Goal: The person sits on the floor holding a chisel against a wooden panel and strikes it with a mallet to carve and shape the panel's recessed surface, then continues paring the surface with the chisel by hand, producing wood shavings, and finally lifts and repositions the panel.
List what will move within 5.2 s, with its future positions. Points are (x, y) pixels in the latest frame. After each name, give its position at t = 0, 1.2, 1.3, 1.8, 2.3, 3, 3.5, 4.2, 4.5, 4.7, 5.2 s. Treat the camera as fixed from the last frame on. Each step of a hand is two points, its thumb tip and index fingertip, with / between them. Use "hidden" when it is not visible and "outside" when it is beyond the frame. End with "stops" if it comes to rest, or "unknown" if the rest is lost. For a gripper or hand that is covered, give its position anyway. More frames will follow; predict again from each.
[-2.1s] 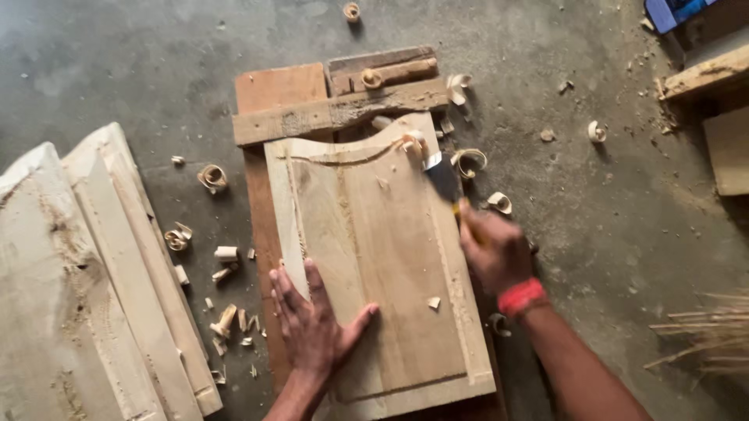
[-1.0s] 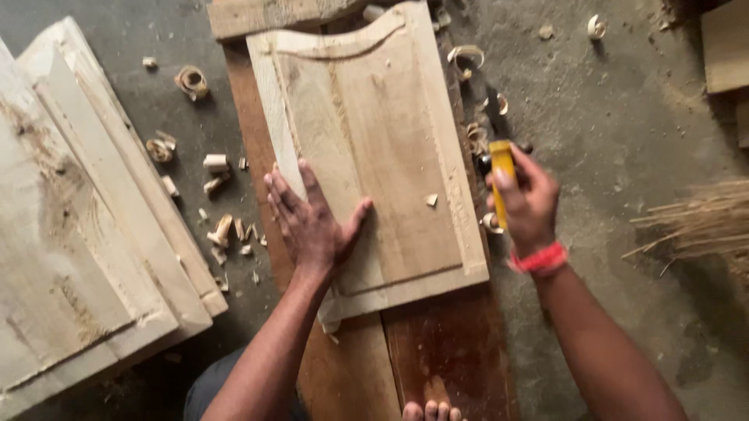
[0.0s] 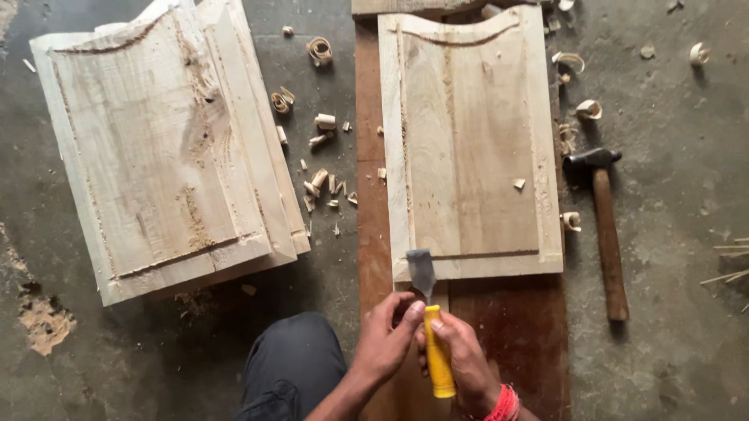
yellow-handled chisel: (432, 318) (566, 64) (572, 40) (569, 243) (526, 322) (527, 298) (530, 302) (535, 291) (536, 287) (540, 291) (537, 262)
carved wooden panel with arched end: (470, 146) (465, 202) (448, 180) (444, 137) (446, 143) stops
left hand: (420, 307)/(417, 300) (455, 222)/(428, 154) (441, 206)/(397, 149) (443, 171)/(372, 143) (433, 176)/(371, 127) (432, 170)/(370, 119) stops
right hand: (439, 324)/(421, 323) (553, 64)/(543, 72) (561, 51)/(550, 58) (553, 267)/(578, 243) (523, 344)/(536, 316) (525, 315)/(537, 291) (529, 315)/(538, 291) (538, 306)/(545, 281) (543, 311)/(547, 285) (544, 308)/(549, 283) (543, 285)/(545, 263)

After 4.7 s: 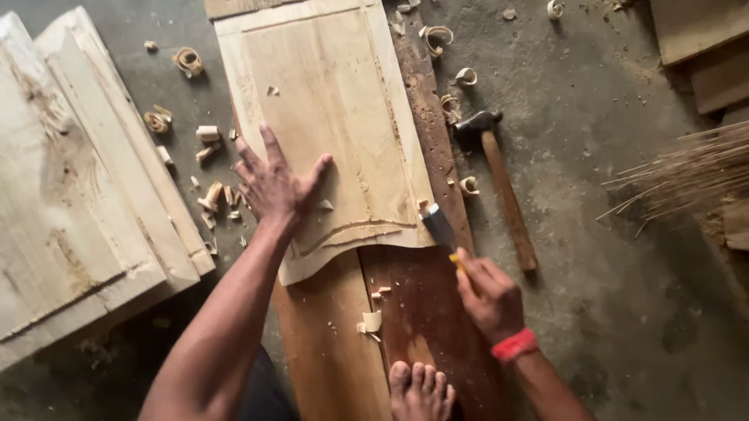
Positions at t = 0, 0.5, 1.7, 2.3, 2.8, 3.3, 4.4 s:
yellow-handled chisel: (454, 257) (445, 230) (436, 194) (443, 216) (434, 191) (433, 187) (418, 121)
right hand: (461, 273)/(459, 248) (454, 251)/(451, 229) (445, 216)/(442, 190) (451, 232)/(447, 205) (445, 213)/(442, 187) (441, 201)/(439, 177) (425, 140)/(422, 119)

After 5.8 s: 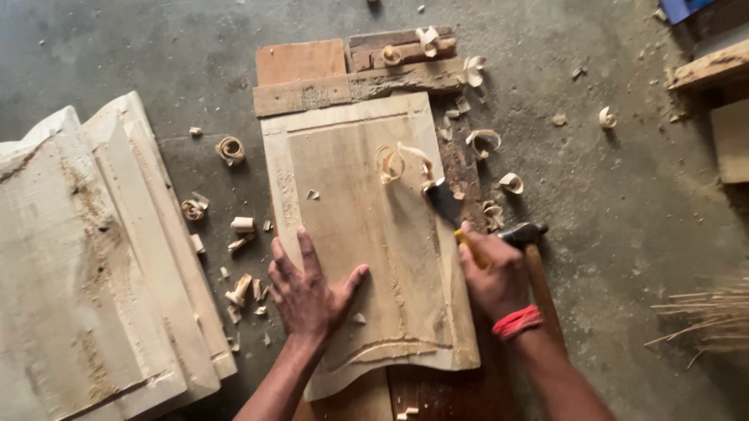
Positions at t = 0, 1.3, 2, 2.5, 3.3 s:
yellow-handled chisel: (459, 232) (455, 211) (442, 158) (447, 173) (437, 128)
right hand: (466, 257)/(467, 234) (460, 227)/(461, 202) (447, 178)/(448, 154) (450, 177)/(452, 159) (436, 136)/(442, 115)

